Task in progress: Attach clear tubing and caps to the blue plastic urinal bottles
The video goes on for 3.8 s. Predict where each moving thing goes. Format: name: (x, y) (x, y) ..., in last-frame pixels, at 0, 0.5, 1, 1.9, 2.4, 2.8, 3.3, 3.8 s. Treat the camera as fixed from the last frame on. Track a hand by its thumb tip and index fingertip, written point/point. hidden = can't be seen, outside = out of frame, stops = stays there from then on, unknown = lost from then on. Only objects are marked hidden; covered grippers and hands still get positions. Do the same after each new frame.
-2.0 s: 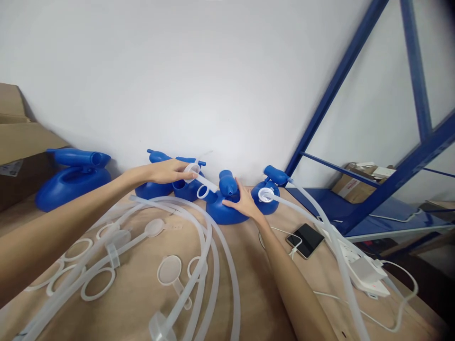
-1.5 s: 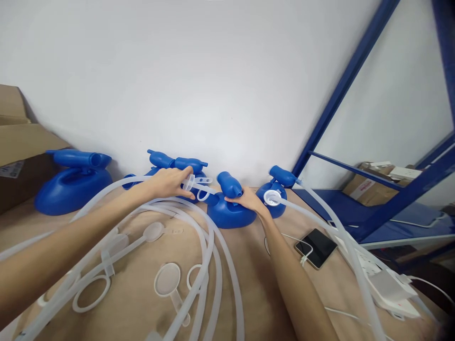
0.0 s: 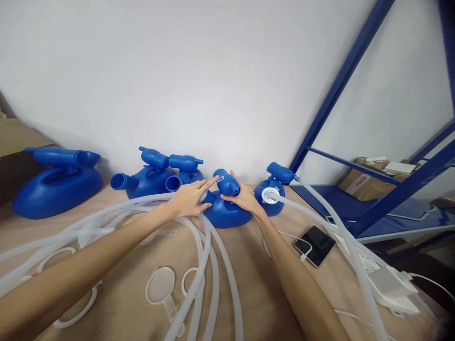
clear corrugated tube with cap: (114, 208) (109, 204) (113, 202) (114, 203) (110, 206) (112, 204) (113, 204) (101, 205)
left hand: (210, 203)/(217, 180) (212, 204)/(216, 194) (215, 191)/(217, 190) (212, 199)/(216, 195) (213, 198)/(214, 198) (216, 195)/(211, 200) (217, 194)/(211, 200) (192, 201)/(198, 182)
right hand: (221, 196)/(231, 170) (217, 193)/(224, 185) (219, 192)/(230, 174) (219, 192)/(227, 187) (219, 193)/(227, 190) (220, 194)/(227, 190) (219, 193)/(227, 187) (219, 192)/(228, 192)

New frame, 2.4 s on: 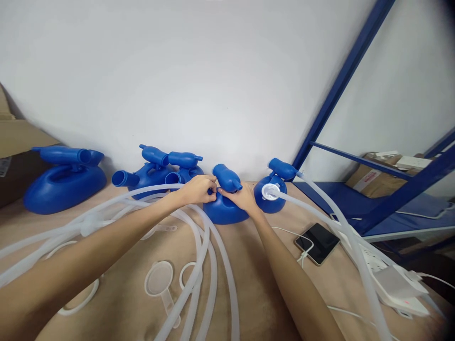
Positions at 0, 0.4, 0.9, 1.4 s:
left hand: (212, 194)/(213, 195) (215, 192)/(210, 197) (215, 191)/(210, 196) (191, 198)/(197, 179)

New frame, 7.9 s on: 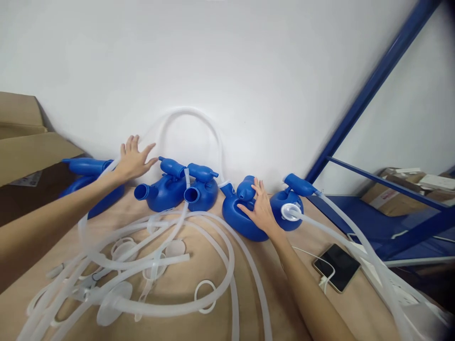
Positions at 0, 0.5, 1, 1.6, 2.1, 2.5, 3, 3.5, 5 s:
clear corrugated tube with cap: (100, 180) (45, 212) (42, 213) (45, 207) (72, 209) (75, 210) (84, 188) (87, 196) (107, 272)
left hand: (156, 154)/(153, 144) (183, 192)/(178, 197) (183, 190)/(179, 189) (211, 189)/(203, 198) (228, 208)/(217, 217) (229, 205)/(235, 196) (238, 201)/(231, 200) (241, 199)/(234, 200) (236, 218)/(232, 213)

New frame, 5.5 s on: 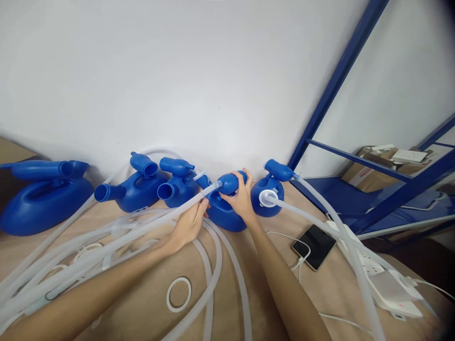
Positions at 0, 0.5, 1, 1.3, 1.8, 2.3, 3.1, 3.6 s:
blue urinal bottle with funnel attachment: (225, 208) (226, 209) (229, 209) (229, 210) (227, 213) (226, 215) (225, 208) (231, 191)
clear corrugated tube with cap: (64, 275) (67, 272) (73, 261) (69, 267) (46, 273) (40, 286) outside outside
left hand: (206, 200)/(208, 207) (213, 197)/(211, 207) (221, 191)/(221, 205) (224, 189)/(225, 201) (220, 185)/(225, 195) (221, 183)/(224, 195) (157, 252)/(168, 234) (8, 240)/outside
right hand: (221, 193)/(230, 173) (221, 193)/(230, 173) (219, 190)/(230, 173) (222, 191)/(230, 173) (223, 189)/(230, 173) (224, 190)/(229, 173) (222, 188)/(235, 172) (241, 171)/(267, 158)

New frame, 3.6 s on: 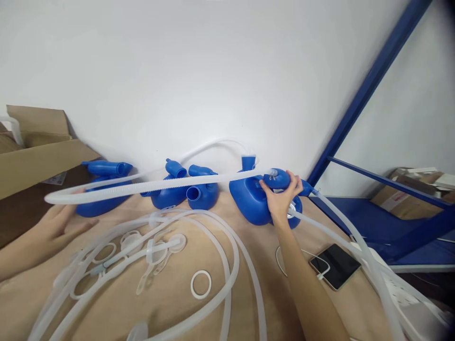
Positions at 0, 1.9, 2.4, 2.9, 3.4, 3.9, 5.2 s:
blue urinal bottle with funnel attachment: (254, 197) (261, 206) stops
clear corrugated tube with cap: (57, 198) (217, 229) (272, 325) (308, 288) (242, 275) stops
blue urinal bottle: (203, 193) (203, 193) (203, 193) (203, 193) (203, 193) (198, 195) (203, 209)
blue funnel attachment: (202, 171) (202, 171) (202, 171) (202, 171) (202, 171) (199, 172) (219, 188)
left hand: (92, 215)/(89, 186) (249, 154)/(280, 138) (283, 231)/(301, 231) (288, 268)/(292, 274) (206, 224)/(206, 221) (195, 193)/(193, 182) (189, 190)/(194, 180)
right hand: (261, 182)/(286, 172) (273, 192)/(278, 182) (281, 206)/(280, 192) (253, 216)/(245, 197) (231, 216)/(230, 211) (226, 211)/(226, 202) (205, 204)/(235, 168)

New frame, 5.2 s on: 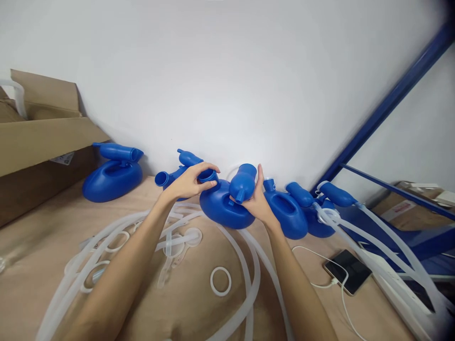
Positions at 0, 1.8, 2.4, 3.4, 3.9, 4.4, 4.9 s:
blue urinal bottle: (226, 204) (247, 212) (253, 222) (261, 224) (269, 228) (266, 225) (260, 227)
blue funnel attachment: (242, 184) (187, 172) (212, 221) (215, 225) stops
white plastic ring: (220, 281) (220, 281) (220, 281) (233, 259) (228, 196) (230, 201) (246, 194)
left hand: (217, 182)/(219, 173) (183, 153)/(177, 160) (215, 209)/(208, 206) (228, 262)/(229, 241) (233, 209)/(231, 191) (234, 215)/(237, 198) (263, 217)/(265, 183)
right hand: (229, 198)/(260, 165) (244, 201)/(241, 189) (250, 208)/(245, 197) (256, 212)/(249, 200) (263, 213)/(253, 200) (261, 216)/(252, 201) (261, 212)/(253, 195)

